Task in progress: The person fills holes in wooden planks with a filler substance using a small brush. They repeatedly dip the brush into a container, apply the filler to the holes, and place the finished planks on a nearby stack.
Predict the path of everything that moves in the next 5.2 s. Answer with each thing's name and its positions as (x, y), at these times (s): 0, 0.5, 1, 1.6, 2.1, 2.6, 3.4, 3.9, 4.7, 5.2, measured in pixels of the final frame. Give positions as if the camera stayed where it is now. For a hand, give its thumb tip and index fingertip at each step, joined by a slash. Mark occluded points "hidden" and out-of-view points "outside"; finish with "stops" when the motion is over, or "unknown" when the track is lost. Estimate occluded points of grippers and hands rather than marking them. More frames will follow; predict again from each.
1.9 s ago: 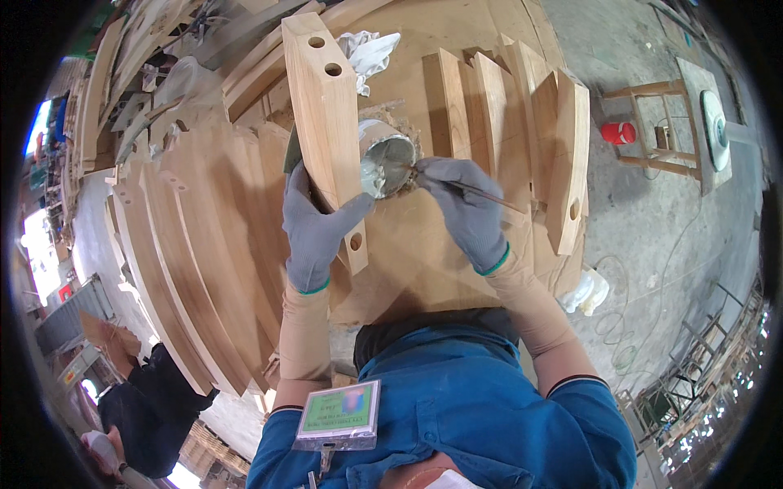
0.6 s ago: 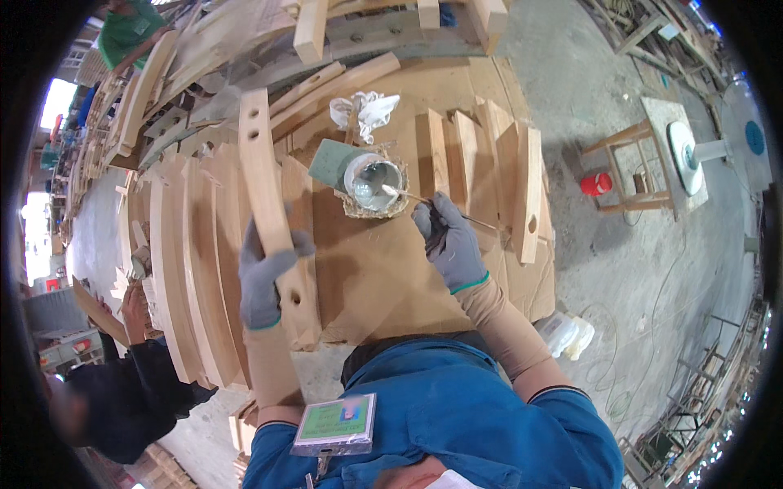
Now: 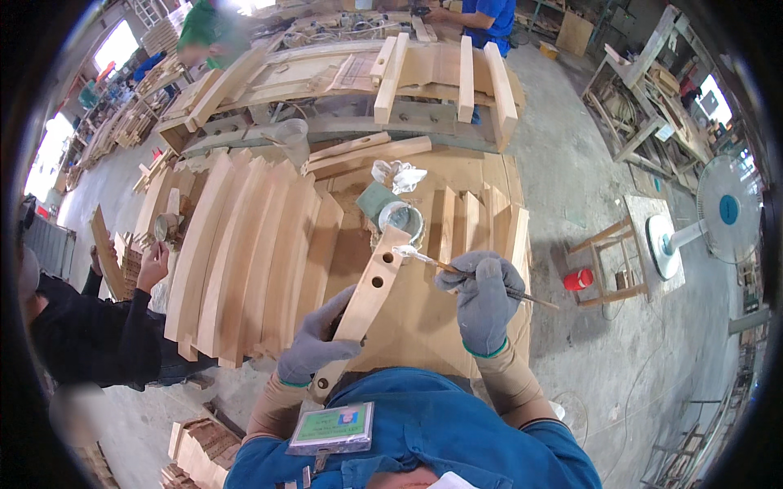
small thin brush: (477, 279) (468, 277) (456, 287) (446, 297) (471, 233) (449, 215) (462, 257) (468, 234) (471, 235) (475, 279)
right hand: (482, 262)/(462, 265) (457, 272)/(470, 277) (440, 294)/(462, 291) (428, 305)/(450, 301) (437, 237)/(447, 239) (404, 244)/(419, 242) (471, 247)/(474, 255) (411, 248)/(433, 247) (424, 253)/(432, 246) (463, 273)/(475, 277)

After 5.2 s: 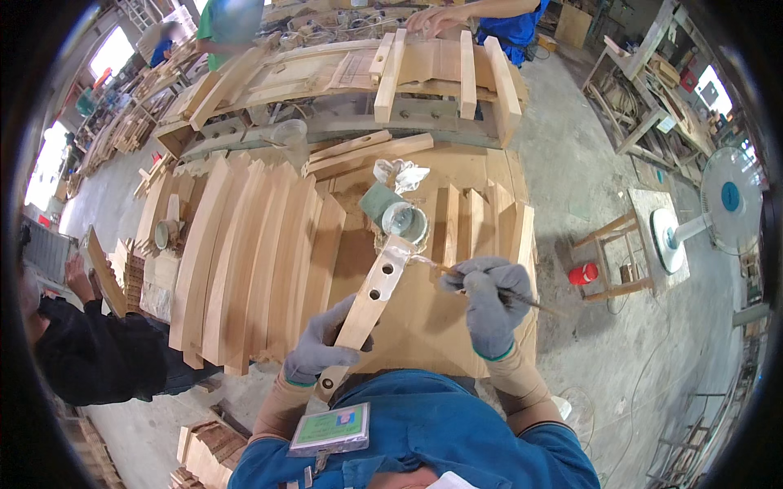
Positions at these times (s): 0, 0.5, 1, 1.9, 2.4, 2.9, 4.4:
wooden plank with drilled holes: (365, 313) (369, 312) (367, 308) (361, 231) (332, 233) (357, 215) (391, 228)
small thin brush: (483, 285) (475, 293) (450, 272) (537, 264) (509, 67) hidden (449, 250)
wooden plank with drilled holes: (524, 244) (524, 244) (524, 244) (523, 240) (499, 63) (490, 74) (490, 74)
left hand: (354, 362)/(367, 296) (358, 360)/(369, 300) (358, 360)/(370, 296) (364, 249)/(360, 221) (336, 255)/(333, 234) (357, 243)/(355, 221) (391, 254)/(375, 221)
right hand: (471, 279)/(483, 283) (447, 295)/(469, 295) (444, 288)/(459, 292) (513, 268)/(530, 258) (500, 68)/(512, 62) (511, 52)/(503, 51) (438, 246)/(441, 243)

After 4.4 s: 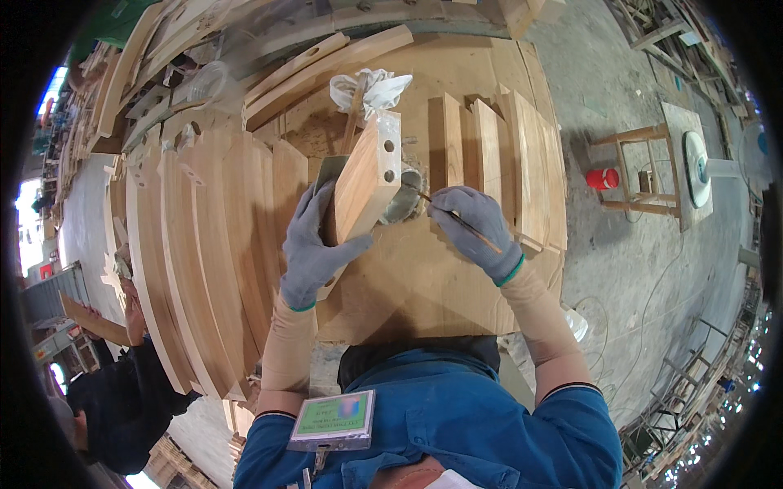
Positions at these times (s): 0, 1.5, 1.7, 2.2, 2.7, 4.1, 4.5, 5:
wooden plank with drilled holes: (361, 196) (318, 218) (308, 290) (333, 369) (332, 380) (335, 391) (335, 381) (313, 338)
small thin brush: (453, 216) (452, 238) (514, 257) (484, 396) (543, 422) (485, 332) (488, 338) (488, 301)
left hand: (367, 240)/(336, 186) (332, 257)/(308, 194) (326, 332)/(308, 253) (353, 392)/(326, 314) (351, 401)/(330, 324) (350, 406)/(340, 330) (350, 399)/(341, 321) (332, 353)/(337, 275)
right hand: (435, 211)/(440, 208) (460, 241)/(457, 233) (511, 251)/(508, 251) (397, 401)/(423, 399) (459, 423)/(482, 426) (467, 332)/(479, 322) (453, 329)/(469, 340) (478, 306)/(465, 274)

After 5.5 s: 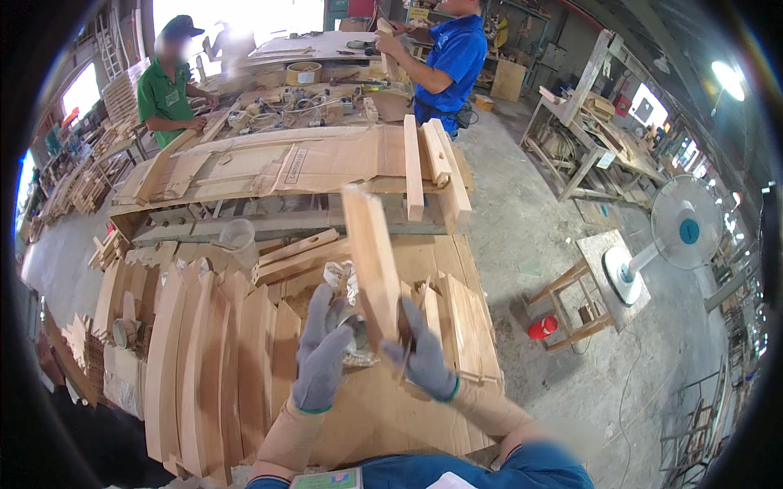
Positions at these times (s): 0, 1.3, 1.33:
wooden plank with drilled holes: (374, 269) (396, 180) (396, 180)
small thin brush: (407, 355) (442, 367) (441, 366)
round filler container with green base: (354, 335) (343, 350) (339, 348)
left hand: (341, 335)/(322, 292) (299, 342)/(303, 333) (294, 342)/(298, 335)
right hand: (380, 340)/(405, 294) (450, 354)/(431, 344) (459, 353)/(434, 345)

